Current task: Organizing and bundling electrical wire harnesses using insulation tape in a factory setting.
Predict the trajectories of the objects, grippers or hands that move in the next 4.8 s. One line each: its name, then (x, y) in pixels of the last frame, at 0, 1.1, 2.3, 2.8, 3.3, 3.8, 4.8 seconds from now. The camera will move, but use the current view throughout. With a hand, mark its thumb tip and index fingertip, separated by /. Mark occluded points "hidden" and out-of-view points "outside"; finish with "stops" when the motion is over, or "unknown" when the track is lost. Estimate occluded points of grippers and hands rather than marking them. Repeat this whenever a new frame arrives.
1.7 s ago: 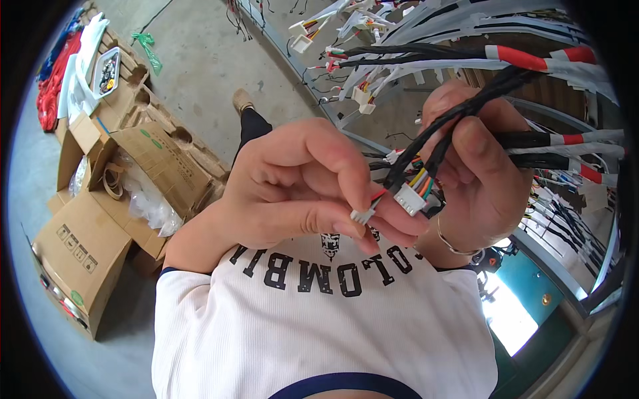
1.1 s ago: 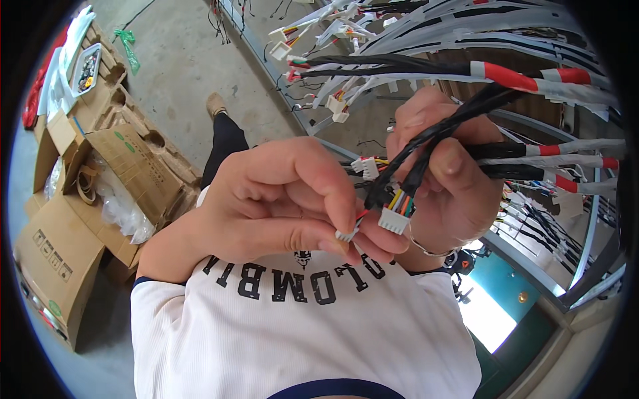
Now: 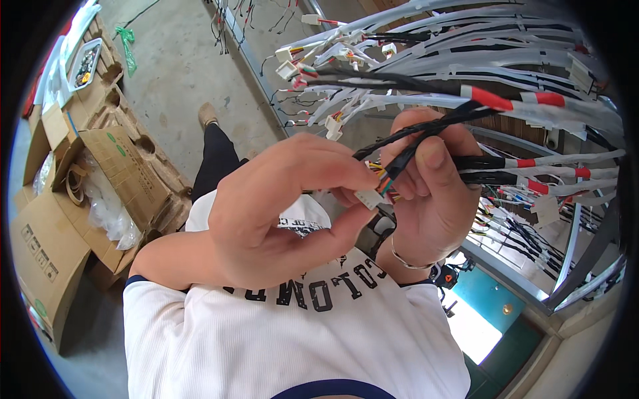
bundle of white wire harnesses with red tape and black ends: (479, 160) (489, 149) (493, 161) (490, 158) (487, 158) (484, 158) (521, 154)
left hand: (354, 219)/(359, 180) (361, 191)/(354, 150) (360, 181)/(372, 139) (368, 185)/(370, 133) (369, 206)/(354, 138) (369, 199)/(352, 134) (340, 102)/(350, 56)
right hand: (442, 146)/(405, 110) (404, 131)/(407, 137) (404, 147)/(429, 166) (413, 137)/(430, 160) (421, 141)/(426, 160) (421, 146)/(425, 163) (470, 124)/(455, 83)

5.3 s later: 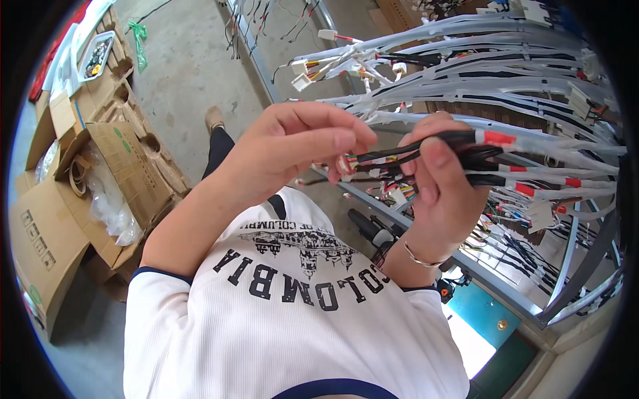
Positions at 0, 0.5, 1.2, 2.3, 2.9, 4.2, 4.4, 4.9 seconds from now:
bundle of white wire harnesses with red tape and black ends: (494, 160) (489, 147) (478, 150) (490, 146) (493, 172) (495, 171) stops
left hand: (346, 140)/(362, 134) (336, 203)/(365, 177) (329, 224)/(333, 179) (340, 236)/(335, 146) (361, 209)/(373, 188) (361, 199)/(362, 167) (367, 197)/(368, 160) (368, 200)/(369, 161)
right hand: (425, 143)/(420, 132) (453, 115)/(436, 124) (469, 120)/(437, 134) (458, 126)/(437, 121) (424, 177)/(408, 114) (429, 181)/(407, 165) (427, 184)/(411, 163) (417, 177)/(415, 157)

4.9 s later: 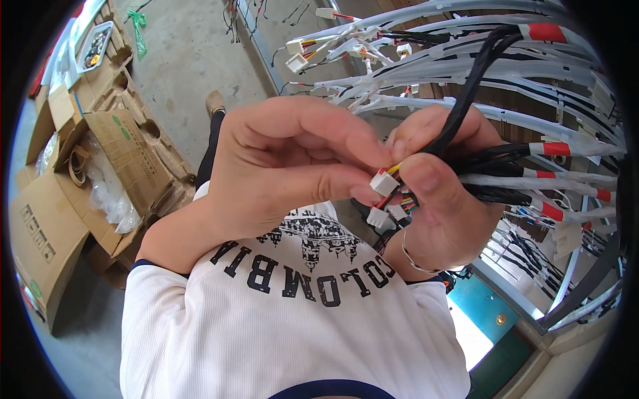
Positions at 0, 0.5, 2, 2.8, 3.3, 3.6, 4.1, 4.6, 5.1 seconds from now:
bundle of white wire harnesses with red tape and black ends: (519, 162) (520, 159) (565, 185) (528, 147) (542, 133) (580, 192) (585, 199) (577, 182) (569, 174)
bunch of white wire harnesses with red tape and black ends: hidden hidden hidden hidden hidden hidden (531, 48) (531, 48) (514, 35)
left hand: (361, 192)/(363, 146) (365, 176)/(379, 141) (439, 90)/(467, 54) (481, 147)/(484, 131) (459, 167)/(472, 144) (408, 203)/(427, 170) (461, 45)/(479, 30) (457, 67)/(491, 50) (471, 51)/(477, 16)
right hand: (420, 167)/(419, 143) (412, 163)/(427, 156) (499, 190)/(489, 109) (503, 168)/(499, 137) (517, 179)/(530, 136) (533, 203)/(534, 174) (533, 203)/(530, 162) (499, 141)/(503, 127) (491, 145)/(520, 98)

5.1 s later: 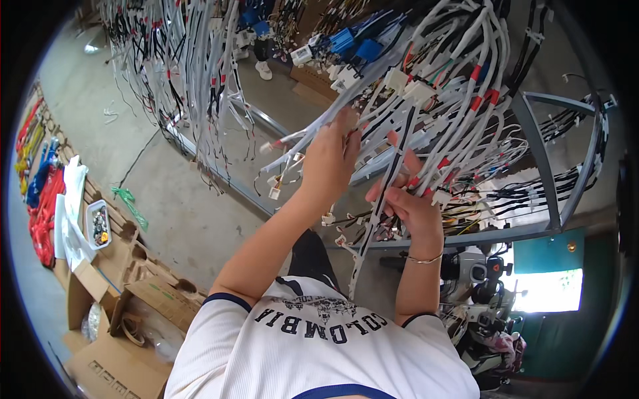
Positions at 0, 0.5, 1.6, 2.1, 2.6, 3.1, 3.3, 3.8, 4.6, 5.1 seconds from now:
bundle of white wire harnesses with red tape and black ends: (451, 148) (440, 152) (448, 150) (451, 153) (446, 148) (435, 157) (431, 153) (427, 151) stops
bunch of white wire harnesses with red tape and black ends: (364, 110) (363, 124) (348, 134) (359, 120) (328, 160) (355, 178) (352, 172) (338, 168) (343, 164) (341, 162)
left hand: (356, 136)/(345, 110) (348, 154)/(344, 133) (332, 168)/(332, 154) (358, 135)/(350, 110) (305, 173)/(325, 178) (330, 198)/(332, 182) (328, 198)/(327, 184) (317, 195)/(329, 186) (323, 180)/(325, 167) (329, 175)/(325, 168)
right hand: (388, 188)/(395, 139) (387, 185)/(385, 142) (385, 192)/(388, 160) (386, 195)/(389, 157) (384, 170)/(392, 176) (359, 185)/(357, 166) (348, 181)/(348, 170) (349, 170)/(346, 153) (343, 169)/(343, 163) (347, 169)/(347, 161)

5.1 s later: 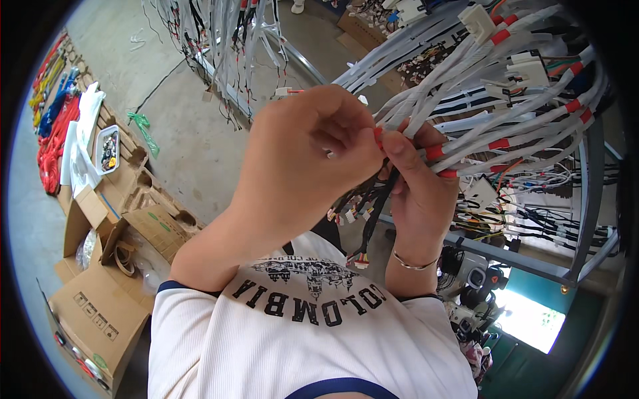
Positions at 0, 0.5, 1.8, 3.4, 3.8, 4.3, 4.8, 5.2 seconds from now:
bundle of white wire harnesses with red tape and black ends: (497, 143) (499, 145) (498, 142) (497, 148) (496, 146) (496, 150) (499, 157) (498, 156)
bunch of white wire harnesses with red tape and black ends: (394, 125) (394, 126) (401, 115) (376, 129) (379, 129) (371, 110) (375, 119) (384, 138)
left hand: (368, 136)/(365, 125) (376, 144)/(372, 136) (343, 155)/(358, 127) (359, 164)/(365, 147) (351, 170)/(348, 156) (340, 145)/(350, 98) (351, 140)/(358, 108) (354, 134)/(370, 126)
right hand: (395, 136)/(394, 124) (398, 136)/(395, 127) (386, 131)/(381, 121) (394, 150)/(393, 135) (380, 159)/(376, 143) (381, 164)/(378, 143) (389, 173)/(377, 150) (399, 173)/(382, 151)

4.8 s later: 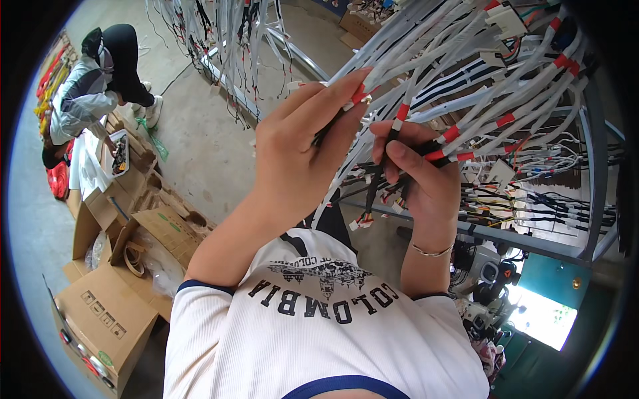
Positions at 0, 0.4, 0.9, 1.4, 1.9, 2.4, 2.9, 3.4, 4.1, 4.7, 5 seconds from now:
bundle of white wire harnesses with red tape and black ends: (499, 122) (497, 119) (497, 120) (492, 127) (493, 126) (494, 123) (496, 121) (480, 120) (472, 129) (446, 148) (440, 147)
bunch of white wire harnesses with red tape and black ends: (374, 92) (384, 108) (392, 112) (418, 118) (405, 112) (392, 106) (378, 100) (376, 85) (377, 89) (370, 103) (362, 102)
left hand: (352, 112)/(357, 81) (354, 101)/(370, 96) (373, 128)/(372, 106) (388, 107)/(392, 111) (397, 81)/(395, 92) (405, 91)/(409, 92) (349, 106)/(362, 85) (311, 139)/(314, 104) (304, 215)/(314, 199) (298, 213)/(311, 206) (295, 215)/(311, 206)
right hand: (393, 144)/(379, 125) (403, 143)/(384, 125) (402, 142)/(380, 123) (413, 143)/(403, 131) (423, 114)/(417, 93) (430, 120)/(423, 100) (392, 131)/(378, 111) (384, 156)/(381, 136) (340, 200)/(335, 181) (354, 201)/(339, 186) (364, 209)/(342, 194)

